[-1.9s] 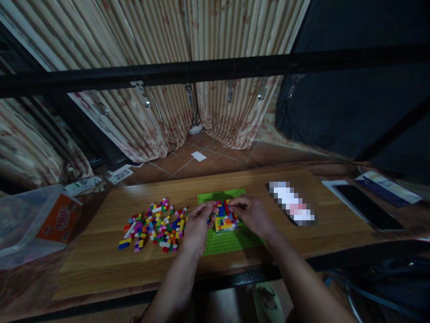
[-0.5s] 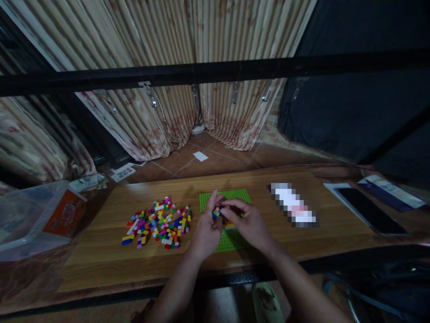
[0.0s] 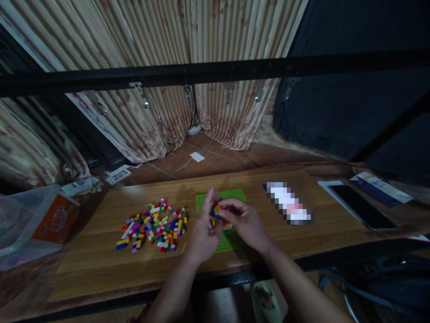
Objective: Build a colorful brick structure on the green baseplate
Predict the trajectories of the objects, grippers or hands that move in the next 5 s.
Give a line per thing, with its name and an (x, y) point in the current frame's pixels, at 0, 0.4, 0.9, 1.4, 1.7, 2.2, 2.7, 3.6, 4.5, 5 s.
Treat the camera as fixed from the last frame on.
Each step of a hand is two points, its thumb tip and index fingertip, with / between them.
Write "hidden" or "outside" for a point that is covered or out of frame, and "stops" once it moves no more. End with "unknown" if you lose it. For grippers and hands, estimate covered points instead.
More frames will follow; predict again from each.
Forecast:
handful of small toy bricks: (214, 213) (214, 208) (215, 211) (213, 212) (211, 209) (207, 206) (206, 206) (204, 206) (213, 206) (215, 208)
small orange brick: (218, 207) (220, 206) (221, 208) (221, 209) (228, 200) (236, 203) (231, 203) hidden hidden hidden
left hand: (223, 221)/(216, 190) (222, 213)/(221, 208) (222, 215)/(223, 211) (221, 217)/(221, 211) (218, 214)/(219, 209) (213, 208)/(213, 206) (214, 208)/(212, 206) (212, 208)/(211, 206) (219, 210)/(219, 202) (220, 212)/(222, 204)
right hand: (220, 213)/(218, 208) (223, 210)/(221, 203) (222, 211)/(219, 211) (222, 211)/(219, 210) (229, 203)/(227, 199) (239, 203)/(235, 203) (233, 203)/(230, 206) (227, 197)/(225, 200) (226, 200)/(227, 212) (223, 206)/(225, 216)

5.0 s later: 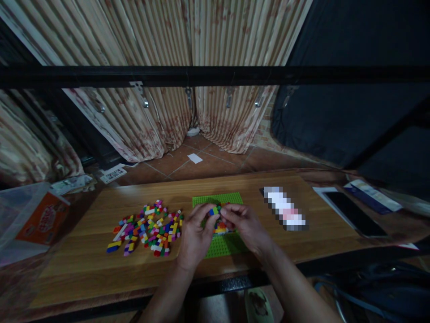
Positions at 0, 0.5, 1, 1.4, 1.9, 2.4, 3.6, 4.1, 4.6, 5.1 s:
handful of small toy bricks: (212, 212) (204, 207) (203, 208) (204, 208) (204, 208) (204, 209) (219, 214) (210, 208) (205, 206) (204, 206)
small green brick: (219, 208) (235, 208) (229, 210) hidden hidden hidden hidden hidden hidden hidden
left hand: (217, 215)/(219, 208) (210, 211)/(209, 205) (209, 211)/(209, 205) (209, 212)/(210, 205) (210, 212)/(210, 207) (209, 213)/(209, 206) (225, 219)/(222, 213) (213, 212)/(210, 207) (210, 210)/(206, 205) (210, 209)/(205, 205)
right hand: (220, 210)/(222, 220) (236, 207)/(234, 210) (231, 210)/(228, 212) (230, 211)/(226, 212) (236, 204)/(234, 205) (227, 205)/(227, 203) (227, 209)/(224, 217) (239, 209)/(236, 212) (231, 208)/(229, 210) (228, 207)/(230, 212)

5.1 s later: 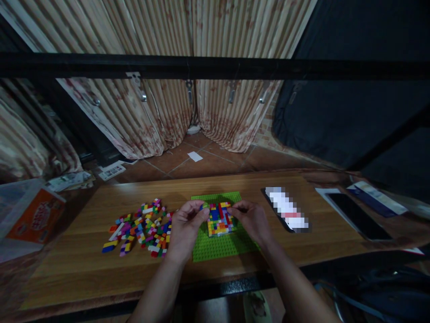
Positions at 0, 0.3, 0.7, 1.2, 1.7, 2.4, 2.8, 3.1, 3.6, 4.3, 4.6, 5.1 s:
handful of small toy bricks: (204, 206) (202, 206) (203, 207) (211, 212) (217, 216) (206, 213) (216, 213) (215, 215) (201, 208) stops
left hand: (209, 210)/(205, 205) (209, 210)/(205, 205) (210, 210)/(206, 206) (217, 217)/(215, 210) (223, 222)/(220, 211) (208, 211)/(205, 209) (222, 216)/(220, 219) (222, 218)/(221, 222) (209, 210)/(206, 213) stops
right hand: (229, 208)/(231, 212) (236, 201)/(234, 208) (229, 204)/(228, 207) (230, 205)/(225, 209) (222, 215)/(220, 211) (225, 215)/(224, 206) (222, 215)/(221, 209) (221, 216)/(220, 223) (238, 212)/(233, 214) (228, 212)/(225, 217) (230, 207)/(231, 207) (225, 208)/(228, 200)

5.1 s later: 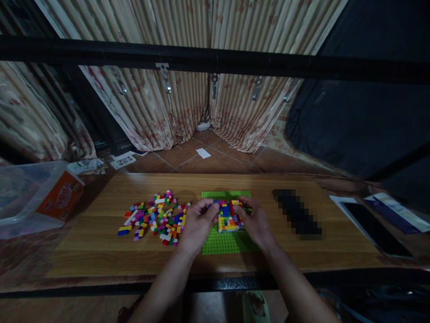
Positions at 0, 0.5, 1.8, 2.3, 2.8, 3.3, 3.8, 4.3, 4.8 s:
handful of small toy bricks: (215, 203) (219, 205) hidden hidden hidden hidden (228, 210) (216, 204) (217, 207)
left hand: (223, 204)/(220, 209) (227, 207)/(225, 211) (222, 205)/(225, 204) (222, 205)/(225, 205) (223, 205)/(225, 205) (224, 208)/(227, 204) (234, 214)/(232, 210) (222, 208)/(221, 203) (222, 208)/(221, 204)
right hand: (236, 205)/(238, 197) (239, 203)/(239, 195) (240, 210)/(241, 209) (245, 202)/(244, 203) (238, 203)/(239, 201) (240, 202)/(242, 199) (233, 211)/(230, 212) (249, 205)/(246, 203) (246, 214)/(239, 214)

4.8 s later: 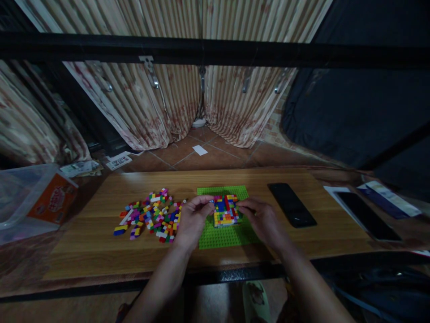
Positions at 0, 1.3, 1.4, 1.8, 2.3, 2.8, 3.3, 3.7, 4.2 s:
small blue brick: hidden hidden hidden hidden (221, 205) (243, 204) (238, 206) (236, 204) hidden
left hand: (216, 204)/(216, 200) (216, 205)/(215, 200) (216, 205)/(216, 201) (222, 207)/(221, 204) (224, 209)/(222, 206) (219, 207)/(221, 206) (225, 213)/(230, 207) (226, 216)/(233, 207) (230, 218)/(236, 205)
right hand: (241, 208)/(234, 209) (231, 203)/(233, 194) (230, 203)/(233, 194) (237, 198)/(234, 194) (224, 209)/(220, 208) (245, 204)/(244, 203) (239, 207)/(240, 207) stops

